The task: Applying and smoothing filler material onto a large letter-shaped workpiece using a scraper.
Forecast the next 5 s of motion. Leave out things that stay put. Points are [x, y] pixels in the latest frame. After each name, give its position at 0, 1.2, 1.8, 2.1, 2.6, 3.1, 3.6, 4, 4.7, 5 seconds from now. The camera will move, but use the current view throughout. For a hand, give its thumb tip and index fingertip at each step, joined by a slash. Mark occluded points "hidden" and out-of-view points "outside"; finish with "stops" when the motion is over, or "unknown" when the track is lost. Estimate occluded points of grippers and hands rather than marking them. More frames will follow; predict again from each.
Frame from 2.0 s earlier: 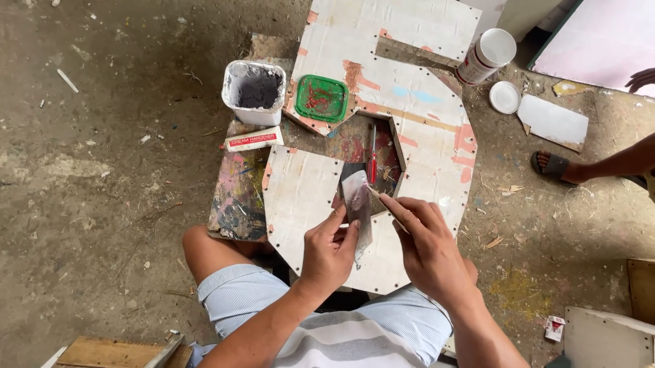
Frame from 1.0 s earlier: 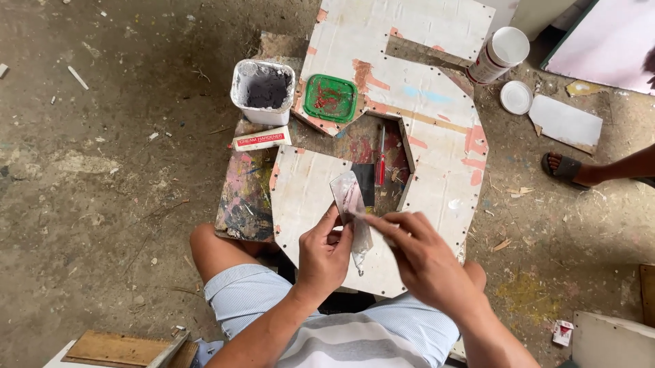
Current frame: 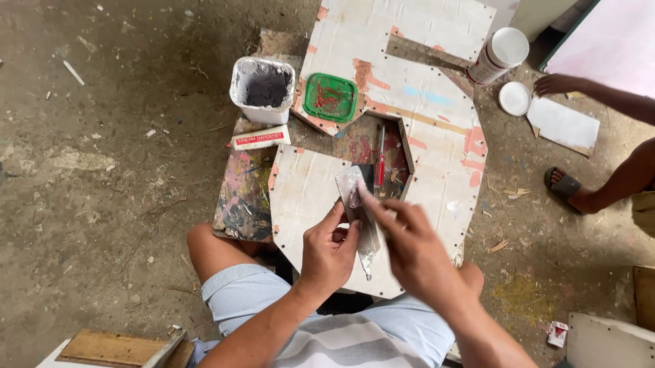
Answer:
long narrow metal blade with hooked end: [357, 210] [348, 217] [376, 245] [376, 245] [372, 219] [377, 214] [361, 204] [372, 213] [412, 258] [346, 211]
wide rectangular metal scraper: [377, 213] [379, 223] [413, 199] [424, 193] [437, 195] [426, 201] [422, 230] [432, 196] [445, 212] [450, 218]
left hand: [359, 226]/[348, 201] [340, 233]/[333, 202] [366, 238]/[367, 207] [367, 238]/[369, 207] [362, 221]/[360, 212] [370, 220]/[363, 217] [360, 208]/[351, 206] [370, 216]/[361, 215] [401, 254]/[397, 248] [339, 209]/[335, 202]
right hand: [387, 231]/[369, 197] [390, 241]/[362, 220] [414, 222]/[394, 216] [432, 224]/[396, 212] [454, 202]/[467, 177] [427, 207]/[435, 177] [432, 222]/[415, 207] [461, 206]/[468, 176] [415, 201]/[403, 208] [464, 205]/[458, 204]

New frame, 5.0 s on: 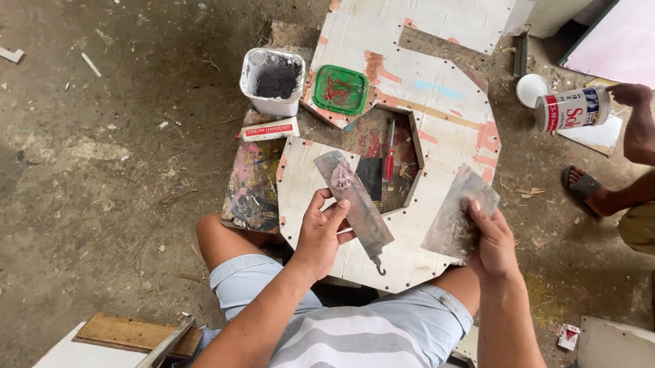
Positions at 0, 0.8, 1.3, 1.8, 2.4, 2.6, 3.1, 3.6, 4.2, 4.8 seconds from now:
long narrow metal blade with hooked end: [354, 203] [382, 221] [373, 226] [369, 216] [363, 193] [363, 194] [360, 198] [356, 199] [370, 232] [324, 228]
wide rectangular metal scraper: [461, 214] [417, 216] [406, 213] [437, 185] [424, 188] [389, 206] [394, 210] [385, 208] [407, 187] [433, 194]
left hand: [347, 202]/[343, 195] [369, 214]/[370, 195] [361, 204]/[365, 192] [364, 208]/[362, 212] [359, 198]/[360, 197] [366, 201]/[366, 193] [360, 204]/[353, 219] [357, 206]/[359, 204] [359, 216]/[364, 218] [329, 196]/[357, 185]
right hand: [476, 200]/[470, 200] [413, 201]/[425, 188] [404, 196]/[415, 184] [470, 187]/[457, 180] [425, 204]/[420, 172] [395, 222]/[378, 194] [396, 221]/[377, 191] [392, 220]/[371, 190] [409, 214]/[381, 207] [447, 191]/[443, 178]

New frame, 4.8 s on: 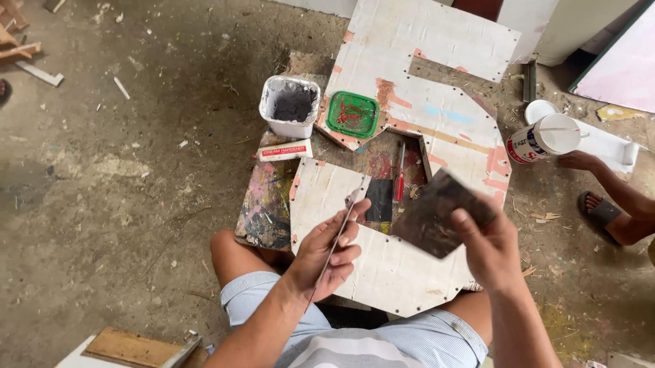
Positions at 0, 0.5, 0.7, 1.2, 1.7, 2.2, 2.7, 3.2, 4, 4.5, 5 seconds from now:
long narrow metal blade with hooked end: [335, 245] [348, 262] [353, 231] [378, 237] [374, 251] [368, 232] [353, 210] [357, 211] [375, 238] [334, 230] [338, 230]
wide rectangular metal scraper: [442, 215] [392, 246] [459, 213] [410, 235] [409, 232] [411, 220] [439, 236] [403, 248] [422, 257] [421, 217] [386, 201]
left hand: [341, 214]/[367, 204] [365, 228]/[382, 228] [340, 214]/[348, 214] [378, 243]/[380, 218] [376, 250]/[388, 236] [359, 227]/[362, 226] [351, 218]/[351, 215] [355, 222]/[359, 212] [360, 249]/[374, 238] [328, 223]/[331, 216] [333, 223]/[335, 218]
right hand: [456, 212]/[452, 199] [398, 223]/[400, 224] [488, 200]/[465, 192] [414, 217]/[416, 211] [411, 211]/[415, 209] [419, 212]/[418, 191] [449, 214]/[445, 213] [415, 235]/[405, 236] [427, 232]/[416, 225] [421, 209]/[418, 191] [377, 184]/[369, 177]

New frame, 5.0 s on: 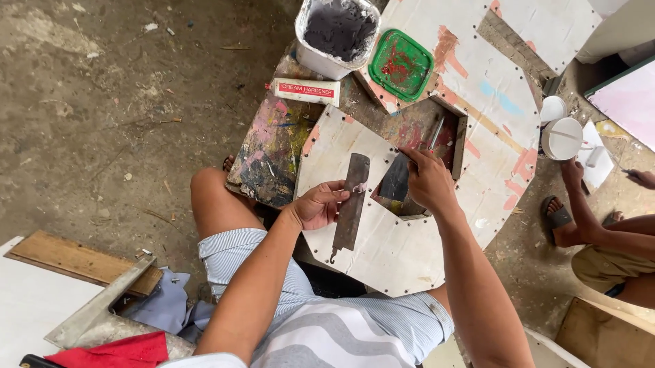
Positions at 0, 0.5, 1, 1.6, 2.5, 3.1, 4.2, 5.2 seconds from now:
wide rectangular metal scraper: [412, 184] [398, 166] [391, 173] [395, 168] [395, 163] [396, 163] [409, 166] [404, 168]
right hand: [410, 163]/[400, 151] [404, 161]/[392, 149] [404, 173]/[389, 157] [404, 166]/[396, 147] [392, 178]/[389, 147] [398, 179]/[388, 150] [394, 182]/[393, 147] [410, 178]/[393, 156]

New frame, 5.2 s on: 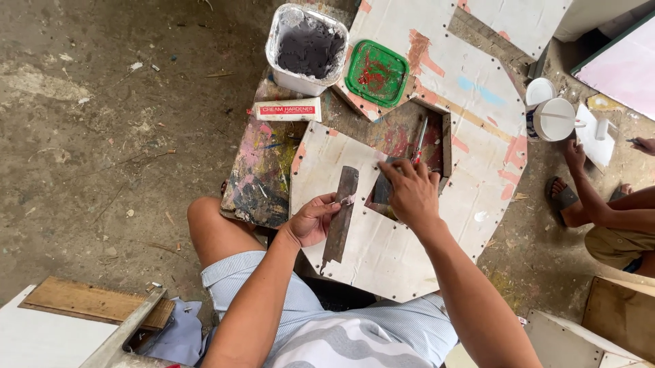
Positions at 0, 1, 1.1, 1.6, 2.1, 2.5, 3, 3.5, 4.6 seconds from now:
long narrow metal blade with hooked end: [341, 216] [341, 214] [340, 214] [341, 215] [339, 215] [342, 214] [355, 206] [387, 226] [393, 221]
wide rectangular metal scraper: [393, 175] [387, 169] [386, 171] [384, 172] [406, 169] [399, 155] [435, 204] [429, 247] [414, 263]
left hand: [339, 206]/[344, 201] [340, 205]/[344, 200] [340, 206]/[345, 201] [340, 205]/[344, 201] [339, 206]/[344, 200] [340, 206]/[343, 199] [346, 201]/[350, 195] [383, 223]/[380, 218] [400, 236]/[397, 236]
right hand: [400, 184]/[380, 164] [388, 194]/[374, 161] [388, 196]/[374, 164] [392, 186]/[380, 157] [414, 168]/[388, 159] [403, 154]/[387, 154] [437, 203]/[433, 172] [431, 235]/[409, 213] [432, 238]/[423, 228]

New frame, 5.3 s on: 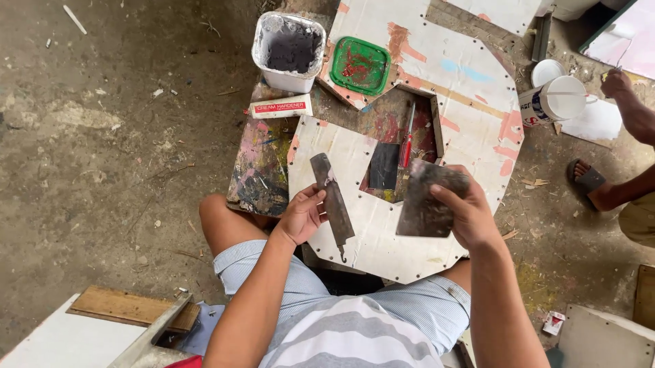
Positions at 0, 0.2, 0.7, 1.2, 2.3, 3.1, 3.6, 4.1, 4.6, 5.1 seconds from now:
long narrow metal blade with hooked end: [333, 198] [337, 200] [337, 201] [338, 199] [337, 198] [301, 190] [276, 175] stops
wide rectangular metal scraper: [430, 200] [402, 169] [377, 166] [376, 157] [384, 170] [376, 166] [326, 137] [322, 133] [324, 133] [322, 140]
left hand: [325, 193]/[327, 190] [329, 196]/[332, 189] [330, 195]/[333, 188] [331, 193]/[333, 187] [330, 193]/[333, 186] [292, 182]/[294, 174] [267, 173]/[268, 165] stops
right hand: [428, 190]/[430, 171] [396, 169]/[385, 155] [380, 161]/[369, 152] [374, 171]/[363, 159] [383, 163]/[369, 161] [377, 167]/[367, 152] [322, 146]/[319, 126] [323, 143]/[317, 121] [329, 146]/[318, 120] [327, 151]/[317, 131]

